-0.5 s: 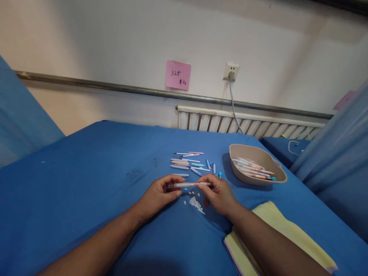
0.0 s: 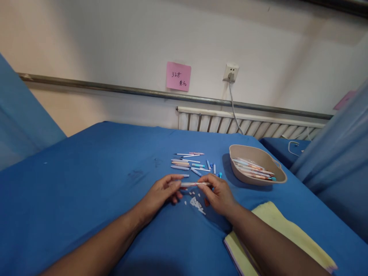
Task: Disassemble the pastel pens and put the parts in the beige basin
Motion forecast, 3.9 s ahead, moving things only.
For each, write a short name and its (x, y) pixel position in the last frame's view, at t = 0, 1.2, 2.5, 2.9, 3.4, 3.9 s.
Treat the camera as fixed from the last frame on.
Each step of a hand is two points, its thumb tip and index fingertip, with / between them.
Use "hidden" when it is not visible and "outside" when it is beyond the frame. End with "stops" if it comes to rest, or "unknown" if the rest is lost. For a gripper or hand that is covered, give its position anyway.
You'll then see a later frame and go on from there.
pale pink patterned pen: (192, 184) (228, 158) hidden hidden hidden hidden
thin white pen refill: (201, 169) (201, 169) (201, 169) (196, 170) (199, 161) (201, 156)
left hand: (183, 184)/(185, 180) (182, 186)/(182, 175) (163, 163)/(163, 164) (167, 164)/(168, 163) (171, 166)/(173, 164) (172, 169)/(176, 163)
right hand: (200, 185)/(198, 187) (238, 162)/(233, 161) (206, 171)/(201, 170) (205, 173)/(201, 173) (203, 171)/(201, 171) (206, 161)/(205, 165)

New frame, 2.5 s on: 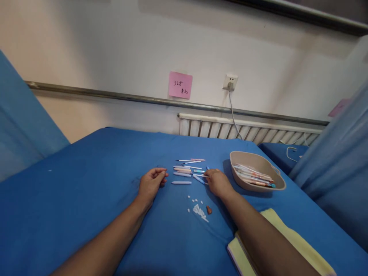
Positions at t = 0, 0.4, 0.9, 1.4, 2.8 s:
thin white pen refill: (200, 176) (200, 177) (202, 168) (205, 163) (204, 163)
left hand: (168, 171)/(167, 170) (171, 171)/(172, 169) (175, 173)/(176, 171) (176, 176)/(179, 170) (173, 173)/(176, 171)
right hand: (208, 177)/(204, 176) (208, 179)/(204, 180) (206, 177)/(204, 177) (209, 168)/(208, 172) (208, 168)/(207, 172)

